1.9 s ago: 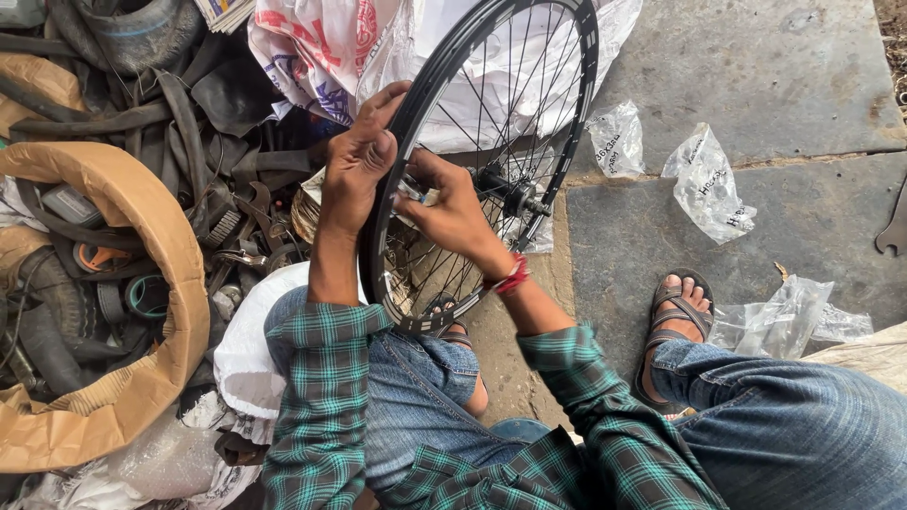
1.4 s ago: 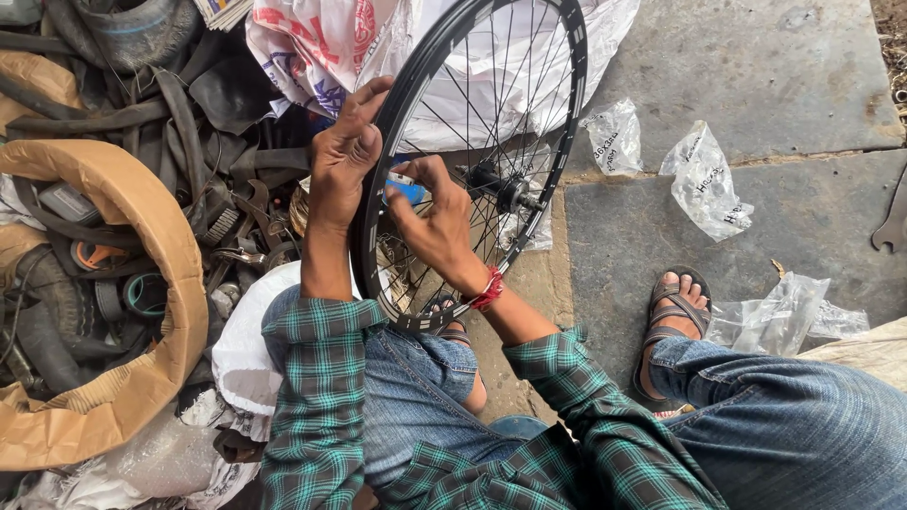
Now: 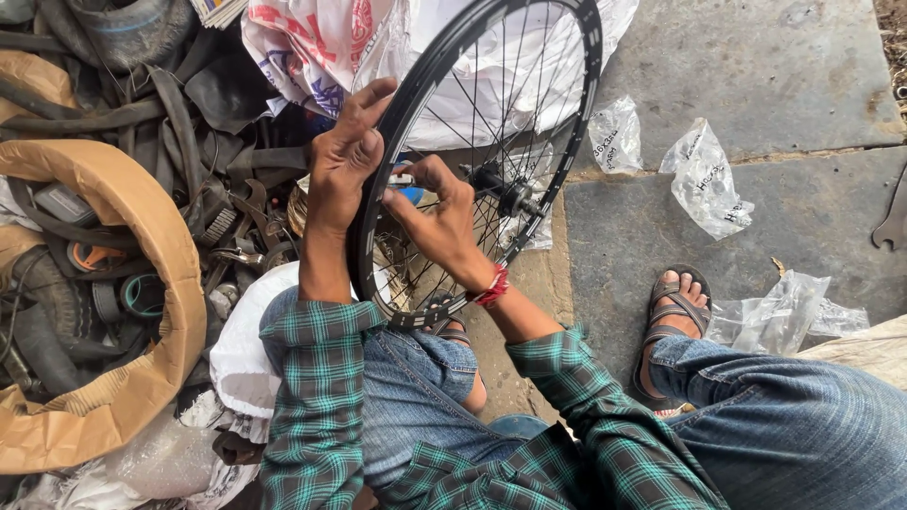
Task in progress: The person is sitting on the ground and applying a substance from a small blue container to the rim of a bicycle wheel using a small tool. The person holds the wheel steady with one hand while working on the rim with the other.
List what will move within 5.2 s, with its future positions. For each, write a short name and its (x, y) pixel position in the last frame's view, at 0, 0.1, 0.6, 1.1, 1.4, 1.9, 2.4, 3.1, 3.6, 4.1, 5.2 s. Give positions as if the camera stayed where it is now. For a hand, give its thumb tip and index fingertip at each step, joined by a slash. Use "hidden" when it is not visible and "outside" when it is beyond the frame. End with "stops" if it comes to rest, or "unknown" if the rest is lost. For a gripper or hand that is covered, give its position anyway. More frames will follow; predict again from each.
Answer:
right hand: (381, 190)/(403, 181) (396, 192)/(403, 184) (405, 178)/(394, 160) (379, 196)/(392, 138) (392, 186)/(393, 155) (386, 193)/(396, 157) (391, 189)/(400, 184) (378, 200)/(384, 159) (380, 205)/(387, 154) (386, 195)/(386, 156) (389, 205)/(400, 166)

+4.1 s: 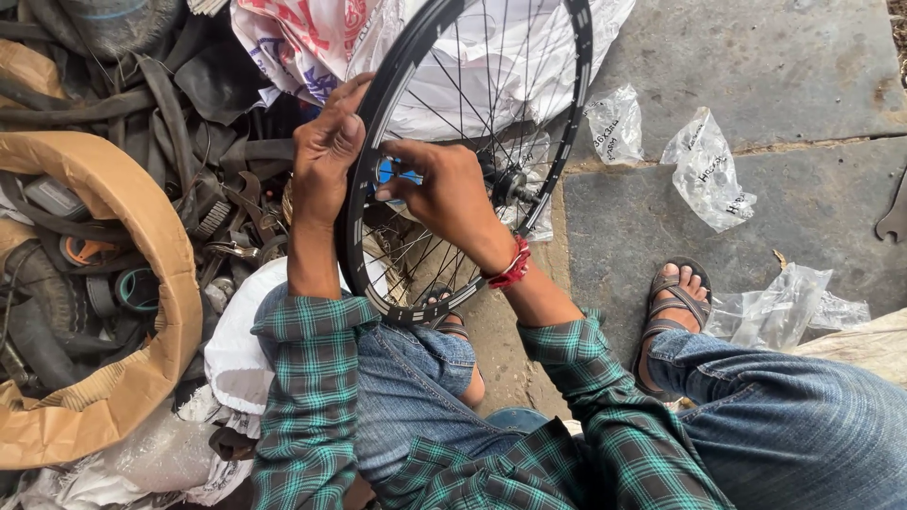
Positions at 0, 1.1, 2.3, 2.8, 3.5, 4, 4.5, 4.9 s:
black spoked bicycle wheel: (471, 142) (471, 142) (470, 142) (453, 144) (441, 149) (439, 148) (444, 145) (450, 144)
small metal spoke wrench: (387, 171) (393, 173) (388, 167) (392, 164) (398, 181) (381, 194) (380, 195) (392, 201)
right hand: (380, 191)/(380, 150) (383, 200)/(394, 161) (376, 189)/(383, 147) (385, 182)/(391, 141) (399, 194)/(401, 187) (395, 210)/(390, 200) (382, 215)/(381, 169) (391, 198)/(386, 178)

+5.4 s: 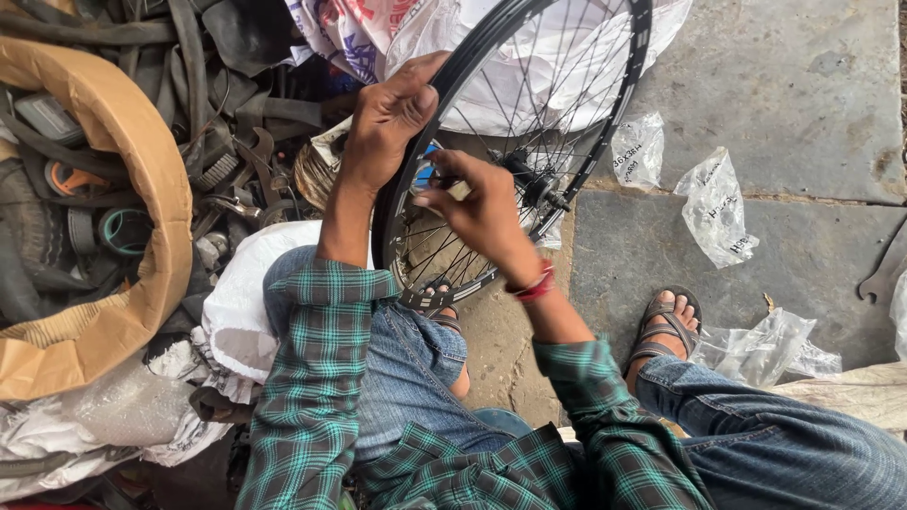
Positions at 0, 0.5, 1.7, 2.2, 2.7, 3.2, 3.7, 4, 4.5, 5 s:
small metal spoke wrench: (429, 174) (421, 167) (424, 181) (424, 175) (419, 172) (425, 178) (427, 169) (427, 172) (431, 185) (465, 152)
left hand: (427, 95)/(451, 59) (416, 86)/(431, 49) (434, 93)/(452, 63) (427, 87)/(443, 52) (423, 86)/(442, 55) (422, 83)/(435, 51) (428, 87)/(443, 54) (429, 86)/(445, 52) (440, 91)/(456, 59) (429, 88)/(448, 53)
right hand: (419, 201)/(430, 165) (415, 187)/(436, 177) (433, 174)/(439, 173) (425, 192)/(440, 178) (422, 179)/(421, 151) (431, 175)/(429, 147) (428, 179)/(424, 159) (410, 191)/(426, 149) (432, 178)/(447, 183) (463, 176)/(472, 165)

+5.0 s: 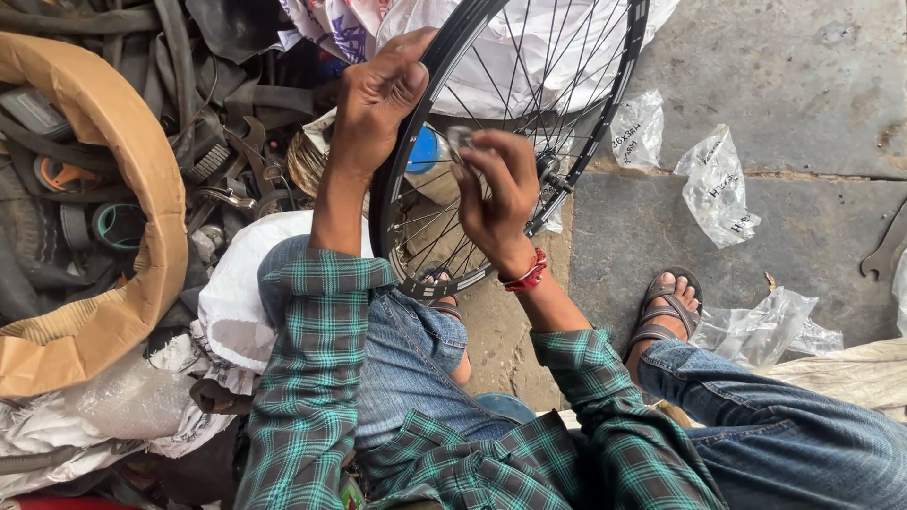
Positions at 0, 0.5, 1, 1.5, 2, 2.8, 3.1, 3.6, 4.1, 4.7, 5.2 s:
black spoked bicycle wheel: (513, 122) (514, 120) (514, 119) (513, 119) (513, 119) (531, 124) (550, 119) (561, 111) (544, 119) (540, 121) (532, 122)
small metal spoke wrench: (461, 140) (410, 190) (408, 191) (407, 191) (407, 188) (429, 202) (534, 96) (527, 79) (518, 61) (525, 63) (485, 104)
left hand: (421, 75)/(439, 38) (419, 74)/(435, 35) (417, 74)/(435, 35) (415, 73)/(433, 40) (415, 69)/(433, 38) (452, 75)/(476, 47) (494, 186)/(513, 68) (467, 183)/(502, 72) (468, 162)/(487, 57) (464, 156)/(471, 46) (473, 151)/(473, 45)
right hand: (459, 166)/(467, 154) (419, 202)/(417, 190) (413, 216)/(413, 199) (413, 210)/(411, 200) (412, 209)/(411, 205) (439, 200)/(423, 176) (509, 87)/(502, 73) (533, 79)/(500, 51) (490, 53)/(521, 56) (536, 70)/(531, 67) (501, 110)/(488, 96)

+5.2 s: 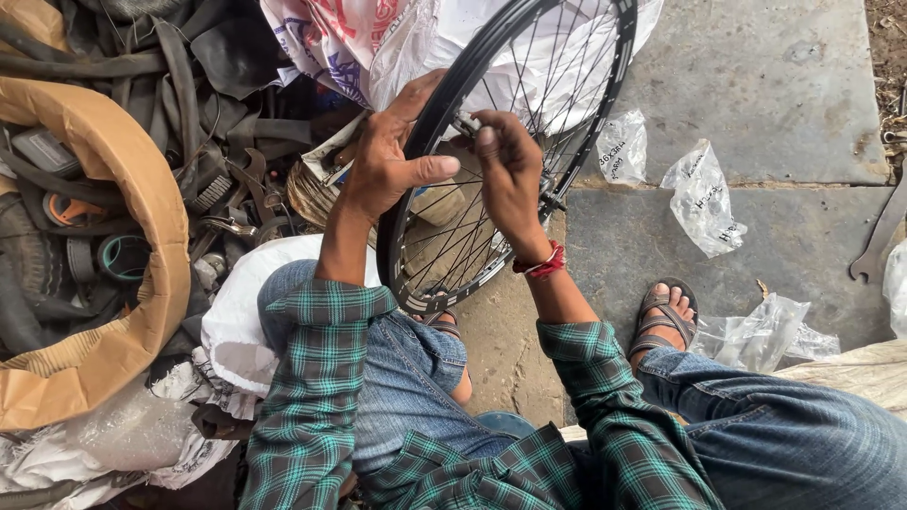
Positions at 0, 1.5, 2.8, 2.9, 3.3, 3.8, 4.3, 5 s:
black spoked bicycle wheel: (510, 142) (521, 160) (523, 154) (520, 153) (504, 148) stops
small metal spoke wrench: (466, 126) (492, 145) (496, 155) (484, 135) (502, 139) (434, 154) (427, 153) (424, 152)
left hand: (455, 172)/(451, 72) (481, 188)/(484, 89) (469, 180)/(477, 96) (470, 178)/(473, 90) (439, 138)/(455, 72) (407, 127)/(432, 73) (409, 134)/(436, 79) (408, 131)/(434, 83)
right hand: (482, 132)/(469, 119) (472, 134)/(494, 111) (464, 153)/(479, 145) (462, 152)/(473, 141) (474, 149)/(486, 147) (431, 176)/(433, 163) (440, 161)/(426, 157) (426, 166)/(418, 138)

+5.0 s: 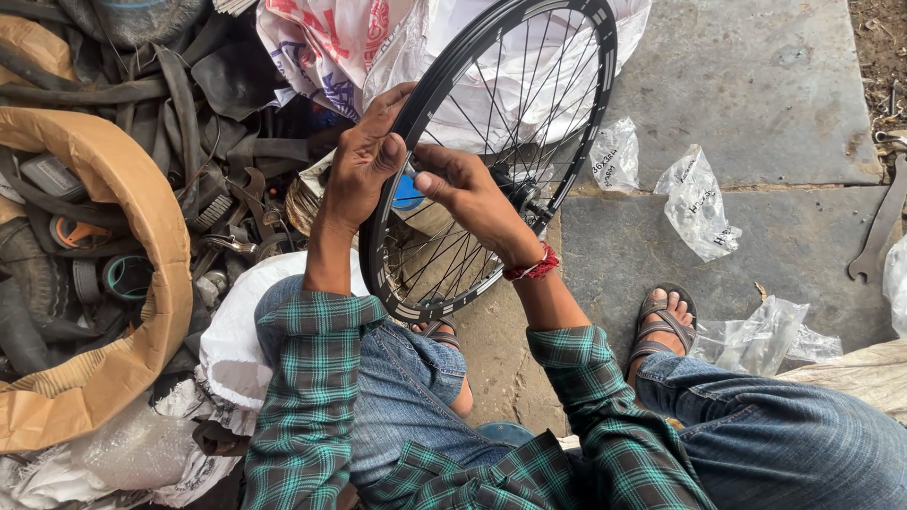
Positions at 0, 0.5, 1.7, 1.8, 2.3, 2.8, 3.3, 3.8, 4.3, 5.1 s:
right hand: (417, 177)/(410, 150) (409, 183)/(408, 133) (400, 181)/(423, 132) (400, 181)/(423, 131) (403, 179)/(418, 134) (415, 166)/(430, 160) (408, 180)/(427, 157) (417, 173)/(443, 150) (407, 176)/(423, 131) (402, 175)/(427, 148)

